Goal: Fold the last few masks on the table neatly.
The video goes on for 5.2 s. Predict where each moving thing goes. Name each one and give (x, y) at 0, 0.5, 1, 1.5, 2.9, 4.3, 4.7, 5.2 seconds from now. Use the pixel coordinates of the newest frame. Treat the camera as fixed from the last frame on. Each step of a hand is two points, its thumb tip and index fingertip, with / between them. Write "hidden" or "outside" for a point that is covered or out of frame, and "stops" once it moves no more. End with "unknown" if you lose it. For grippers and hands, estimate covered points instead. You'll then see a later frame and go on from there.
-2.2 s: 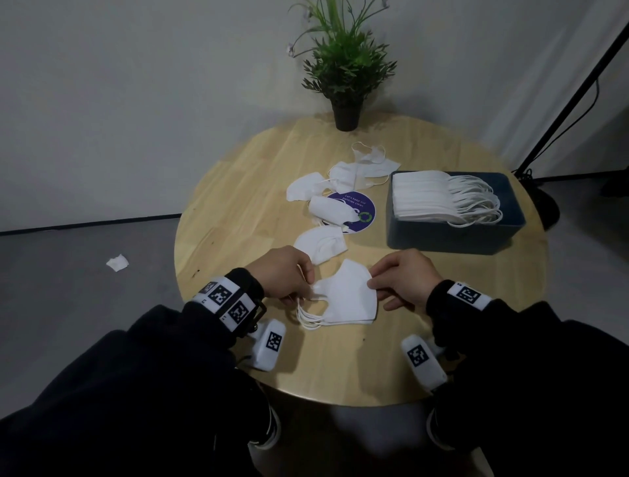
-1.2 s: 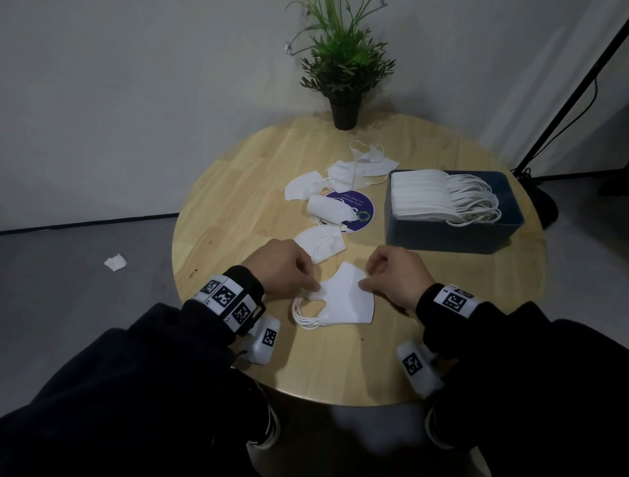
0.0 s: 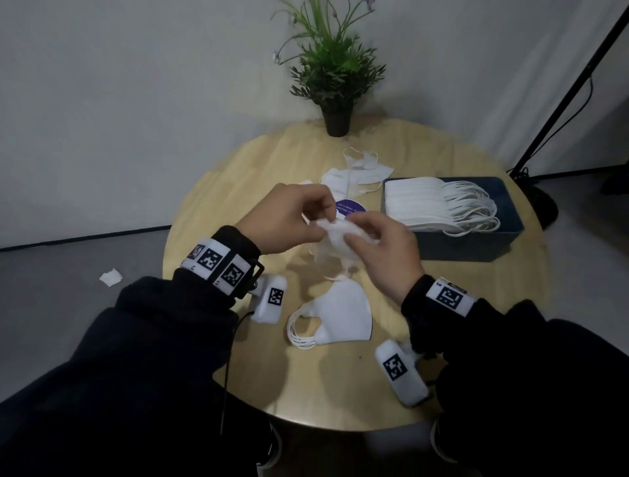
white face mask: (339, 241) (377, 222) (367, 239) (365, 265) hidden hidden hidden hidden
white face mask: (328, 222) (331, 222) (346, 225) (344, 234) (336, 257) (332, 264) (344, 281) (342, 308)
left hand: (319, 231)/(328, 220) (324, 220)/(310, 228) (349, 229)/(343, 230) (343, 261)/(334, 260) (323, 241)/(322, 218) (323, 237)/(314, 236) (307, 295)/(307, 273) (305, 310)/(295, 298)
right hand: (347, 235)/(345, 224) (391, 217)/(406, 197) (384, 200)/(363, 225) (356, 236)/(361, 235) (344, 250)/(343, 245) (347, 250)/(347, 252) (362, 261)/(364, 264) (365, 300)/(368, 294)

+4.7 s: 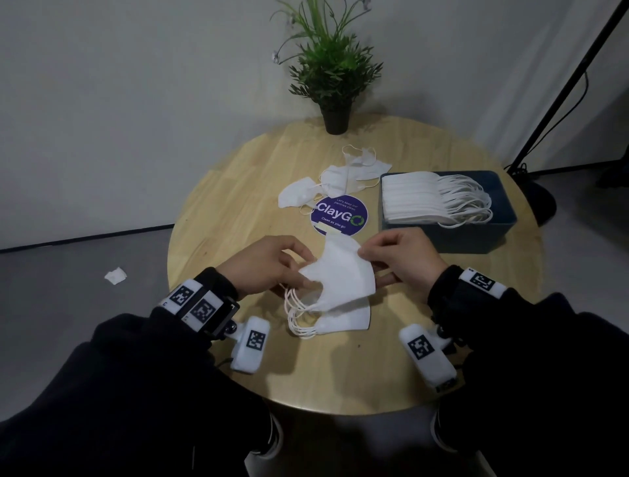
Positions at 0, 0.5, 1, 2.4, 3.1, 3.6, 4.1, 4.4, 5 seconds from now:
white face mask: (343, 272) (341, 300) (342, 301) hidden hidden hidden hidden hidden hidden
white face mask: (298, 193) (298, 193) (298, 193) (304, 187) (342, 206) (381, 189) (355, 241) (354, 240) (350, 205)
white face mask: (335, 180) (335, 180) (335, 180) (335, 180) (335, 180) (330, 198) (326, 204) (337, 206) (330, 239)
left hand: (307, 286)/(307, 265) (306, 302)/(295, 289) (308, 309)/(297, 297) (291, 191)/(278, 197) (330, 195)/(343, 184) (321, 208)/(317, 208) (314, 215)/(308, 216) (316, 225)/(305, 220) (315, 220)/(310, 216)
right hand: (360, 253)/(362, 255) (363, 291)/(367, 285) (365, 295)/(368, 287) (341, 237)/(355, 226) (337, 217)/(343, 222) (379, 213)/(383, 174) (342, 205)/(333, 225) (350, 214)/(351, 230) (349, 226)/(343, 236)

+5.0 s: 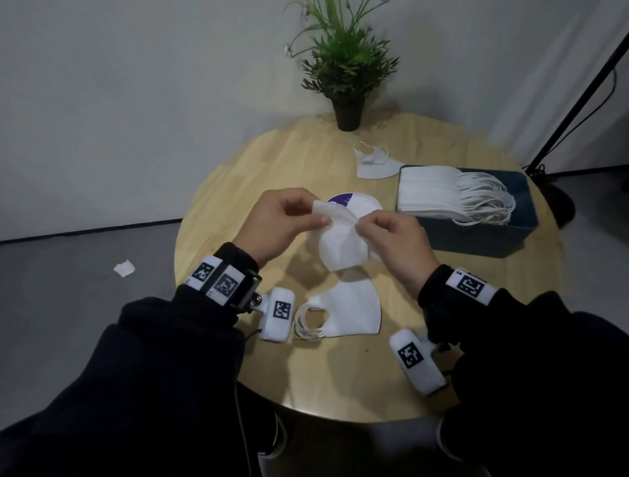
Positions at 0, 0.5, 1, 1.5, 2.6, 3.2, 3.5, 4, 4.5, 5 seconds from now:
white face mask: (365, 207) (375, 243) hidden hidden hidden hidden hidden hidden hidden hidden
white face mask: (340, 239) (345, 237) (354, 241) (357, 233) (341, 234) (340, 244) (347, 243) (350, 298) (350, 303) (351, 303)
left hand: (325, 219)/(320, 215) (334, 216)/(333, 214) (347, 228)/(336, 231) (316, 251)/(315, 241) (325, 217)/(319, 221) (327, 225)/(320, 228) (333, 243)/(326, 234) (307, 301)/(306, 284) (304, 307)/(309, 302) (303, 316)/(308, 311)
right hand: (360, 227)/(354, 237) (366, 229)/(350, 213) (363, 220)/(351, 218) (370, 215)/(359, 213) (359, 229)/(358, 231) (357, 231)/(356, 231) (365, 234)/(364, 233) (372, 294)/(375, 290) (373, 299)/(376, 291) (376, 304)/(379, 294)

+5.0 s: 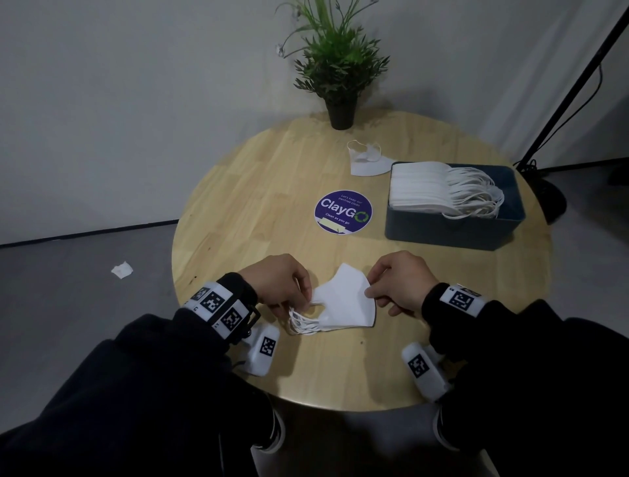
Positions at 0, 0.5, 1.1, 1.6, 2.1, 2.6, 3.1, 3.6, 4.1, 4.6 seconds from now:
white face mask: (369, 162) (369, 162) (369, 162) (369, 162) (369, 162) (369, 162) (335, 196) (332, 233) (337, 253) (344, 297)
left hand: (298, 310)/(304, 306) (301, 309)/(304, 295) (294, 307)/(308, 314) (321, 295)/(320, 296) (326, 319)/(330, 316) (356, 183)/(360, 167) (324, 204)/(321, 207) (320, 244)/(317, 237) (300, 268)/(297, 268) (304, 307)/(297, 295)
right hand: (370, 297)/(373, 287) (356, 303)/(358, 286) (356, 303)/(357, 285) (350, 305)/(356, 285) (353, 307)/(356, 284) (368, 220)/(373, 227) (367, 219)/(367, 230) (341, 240)/(342, 251) (361, 254)/(356, 254) (369, 296)/(371, 285)

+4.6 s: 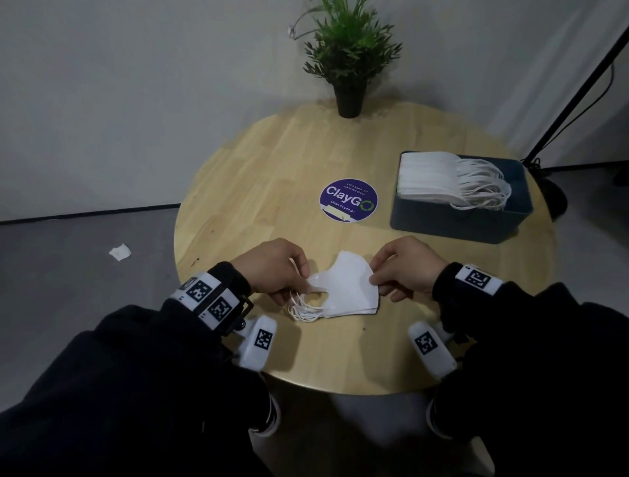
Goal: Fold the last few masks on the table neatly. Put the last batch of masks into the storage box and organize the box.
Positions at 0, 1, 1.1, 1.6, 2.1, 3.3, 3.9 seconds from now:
stack of folded white masks: (348, 289) (348, 289) (349, 287) (353, 276) (472, 187) (525, 185) (398, 162)
dark blue storage box of masks: (460, 200) (460, 200) (460, 200) (460, 200) (460, 200) (454, 198) (349, 185)
left hand: (307, 292)/(301, 280) (338, 300)/(324, 269) (336, 300)/(324, 274) (341, 286)/(334, 275) (439, 189)/(431, 192) (426, 150)/(400, 137) (299, 156)/(306, 173)
right hand: (373, 284)/(375, 273) (354, 293)/(361, 253) (355, 293)/(361, 257) (360, 281)/(366, 273) (487, 195)/(492, 185) (533, 185)/(525, 190) (403, 158)/(387, 176)

